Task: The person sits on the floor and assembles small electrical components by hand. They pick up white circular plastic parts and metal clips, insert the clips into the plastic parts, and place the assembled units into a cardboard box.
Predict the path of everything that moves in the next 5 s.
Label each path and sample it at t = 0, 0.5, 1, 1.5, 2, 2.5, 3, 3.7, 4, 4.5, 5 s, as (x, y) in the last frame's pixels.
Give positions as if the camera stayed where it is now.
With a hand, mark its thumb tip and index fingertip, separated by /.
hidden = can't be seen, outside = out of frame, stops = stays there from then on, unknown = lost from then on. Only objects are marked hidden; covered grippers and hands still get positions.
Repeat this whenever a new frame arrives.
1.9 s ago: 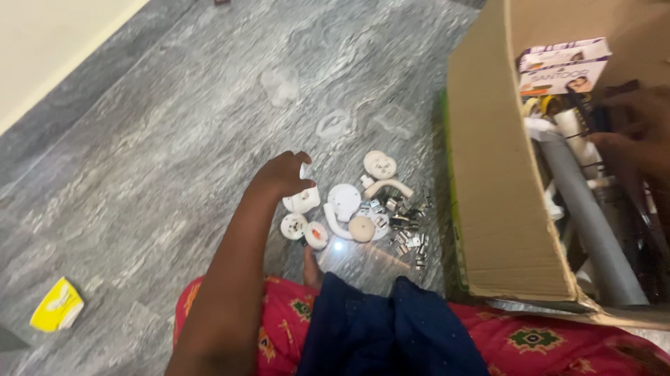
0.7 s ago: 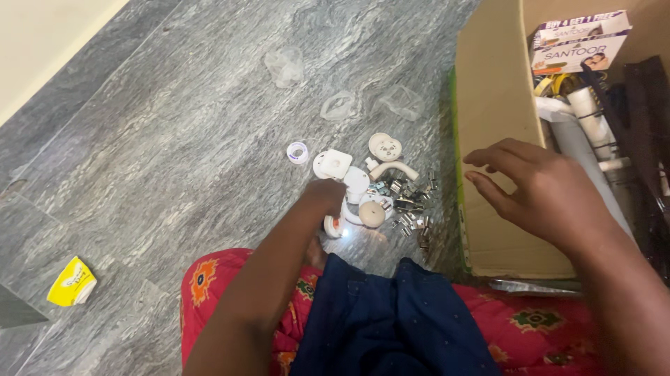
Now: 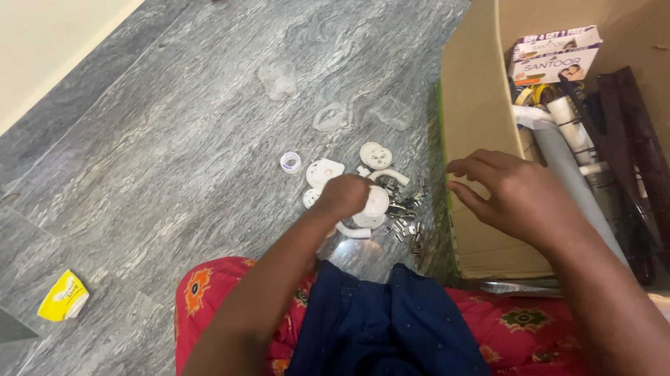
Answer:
cream round plastic cover: (375, 202) (408, 203) (582, 185) (607, 20) hidden hidden hidden hidden hidden hidden hidden
white tape spool: (290, 162) (290, 162) (290, 162) (293, 172) (366, 144) (418, 160) (408, 170) (436, 216) (422, 155) (459, 196) (538, 92)
left hand: (367, 192)/(372, 186) (406, 192)/(412, 184) (295, 172)/(286, 151) (294, 186)/(289, 176) (361, 151)/(367, 146) (397, 170)/(422, 139) (401, 190)/(427, 150) (417, 234)/(445, 190) (418, 186)/(425, 134) (427, 221)/(433, 143) (361, 167)/(356, 140)
right hand: (454, 188)/(452, 172) (437, 218)/(419, 200) (583, 189)/(595, 186) (623, 126)/(657, 109) (611, 122)/(625, 110) (417, 204)/(419, 168) (435, 203)/(425, 203) (478, 173)/(475, 166) (428, 215)/(422, 208) (461, 219)/(446, 177) (586, 123)/(626, 76)

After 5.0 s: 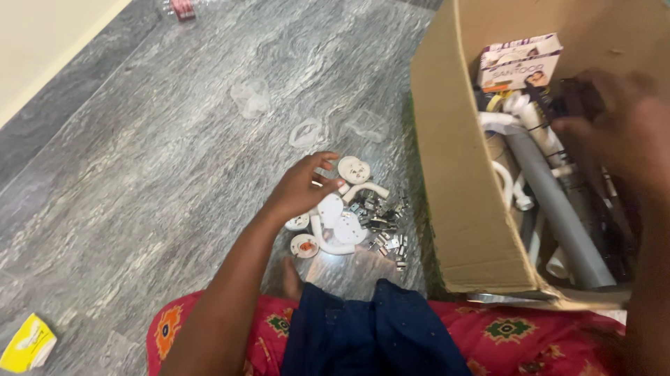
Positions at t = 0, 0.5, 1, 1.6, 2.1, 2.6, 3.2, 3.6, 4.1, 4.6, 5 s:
cream domed plastic cover: (349, 166) (349, 166) (349, 166) (351, 168) (340, 174) (335, 171) (355, 161) (425, 191) (521, 184) (572, 205) (557, 239)
round ceiling rose base with holes: (357, 171) (357, 171) (354, 174) hidden hidden hidden (342, 171) (381, 204) (353, 187) (376, 198) (374, 195)
left hand: (342, 186)/(336, 158) (346, 190)/(345, 168) (341, 184)/(343, 181) (358, 194)/(356, 174) (360, 200)/(352, 176) (346, 198)/(341, 179) (352, 181)/(349, 155) (401, 221)/(389, 191) (361, 166)/(365, 163) (372, 179)/(371, 180) (372, 182)/(369, 181)
right hand: (558, 131)/(591, 85) (524, 178)/(530, 141) (507, 194)/(501, 150) (508, 196)/(504, 155) (506, 197)/(501, 156) (505, 195)/(501, 154) (498, 194)/(498, 157) (438, 252)/(427, 168) (500, 221)/(516, 148) (593, 213)/(539, 192) (544, 223)/(538, 216)

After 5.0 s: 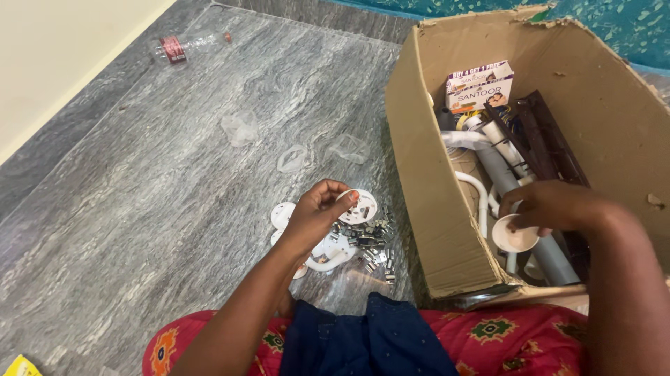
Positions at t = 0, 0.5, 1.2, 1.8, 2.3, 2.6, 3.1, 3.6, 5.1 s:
round ceiling rose base with holes: (357, 207) (362, 208) (388, 228) (512, 199) (467, 136) (466, 176) (466, 176) hidden (509, 119)
cream pipe bend: (344, 201) (344, 201) (344, 201) (344, 201) (344, 201) (344, 201) (347, 209) (346, 151) (345, 156)
left hand: (355, 196)/(352, 196) (357, 198)/(354, 199) (371, 216)/(372, 212) (357, 201)/(359, 195) (344, 198)/(343, 191) (336, 193)/(336, 188) (339, 223)/(345, 212) (354, 180)/(354, 166) (353, 178)/(352, 163)
right hand: (510, 224)/(505, 219) (512, 159)/(531, 131) (392, 240)/(386, 198) (521, 195)/(526, 178) (537, 161)/(559, 140) (511, 167)/(529, 146) (498, 183)/(500, 159) (457, 202)/(454, 188) (505, 137)/(519, 135)

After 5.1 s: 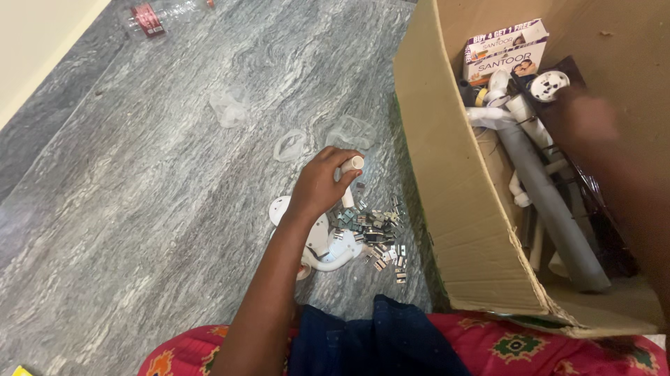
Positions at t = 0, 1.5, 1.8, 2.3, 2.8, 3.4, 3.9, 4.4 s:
cream pipe bend: (349, 174) (339, 211) (362, 219) (446, 168) (669, 145) hidden hidden hidden
small white pipe plug: (304, 198) (304, 198) (304, 198) (304, 198) (304, 198) (304, 198) (310, 202) (355, 189)
left hand: (360, 173)/(359, 154) (334, 208)/(331, 186) (340, 226)/(332, 208) (355, 236)/(341, 213) (272, 200)/(264, 184) (279, 191)/(279, 185) (310, 213)/(313, 196) (352, 202)/(348, 174)
right hand: (542, 108)/(560, 105) (607, 95)/(629, 60) (396, 264)/(393, 194) (493, 204)/(495, 173) (643, 194)/(656, 186) (539, 156)/(559, 130) (493, 180)/(504, 161) (470, 205)/(475, 177)

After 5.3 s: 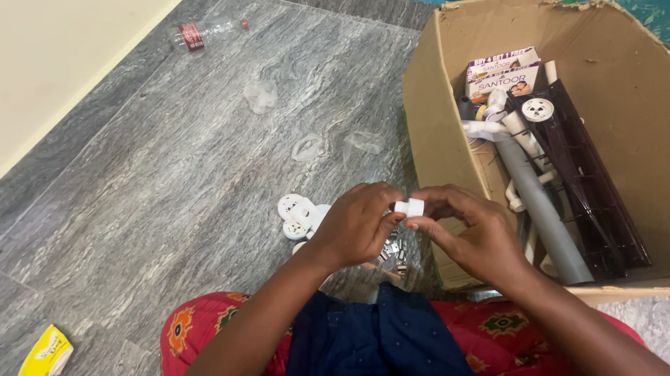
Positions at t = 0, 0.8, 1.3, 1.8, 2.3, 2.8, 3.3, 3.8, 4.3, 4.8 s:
small white pipe plug: (409, 208) (538, 148) (528, 30) hidden hidden hidden hidden hidden hidden hidden
white square cover with hole: (304, 204) (304, 204) (304, 204) (304, 204) (305, 207) (373, 192) (406, 194) (532, 204) (473, 55) (444, 79)
white round plate with metal terminals: (292, 207) (292, 207) (292, 207) (292, 207) (292, 207) (292, 207) (292, 207) (292, 207) (302, 195) (316, 153)
left hand: (403, 215)/(400, 198) (345, 200)/(346, 176) (298, 215)/(287, 196) (302, 218)/(295, 192) (302, 211)/(303, 199) (353, 184)/(355, 183) (373, 186)/(376, 176) (293, 218)/(283, 200) (301, 222)/(295, 207) (331, 171)/(327, 166)
right hand: (413, 227)/(415, 196) (542, 177)/(550, 149) (595, 130)/(633, 102) (577, 137)/(579, 137) (484, 164)/(488, 164) (420, 227)/(429, 171) (412, 232)/(415, 167) (538, 227)/(537, 195) (531, 138)/(592, 82) (462, 156)/(471, 123)

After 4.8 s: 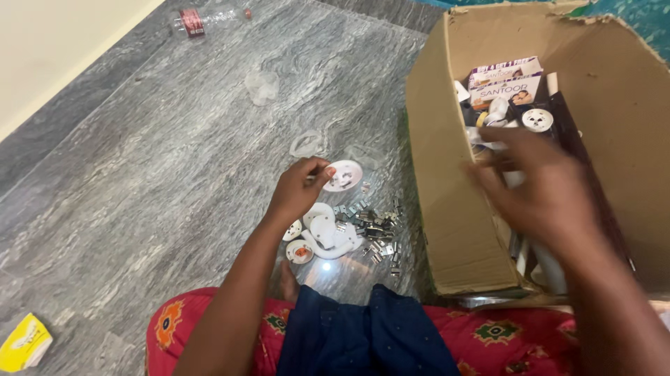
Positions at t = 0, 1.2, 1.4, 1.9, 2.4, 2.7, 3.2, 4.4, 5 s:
white round plate with metal terminals: (341, 175) (402, 196) (399, 201) (395, 201) (392, 201) (388, 202) (389, 199) (386, 201) (380, 203)
left hand: (332, 174)/(328, 169) (386, 189)/(382, 177) (383, 189)/(378, 180) (380, 192)/(373, 180) (380, 190)/(373, 186) (381, 191)/(373, 181) (379, 187)/(374, 186) (379, 189)/(373, 181) (379, 190)/(374, 179)
right hand: (471, 170)/(483, 136) (411, 210)/(418, 188) (406, 219)/(417, 193) (402, 222)/(416, 195) (402, 223)/(414, 195) (402, 221)/(413, 195) (405, 220)/(416, 191) stops

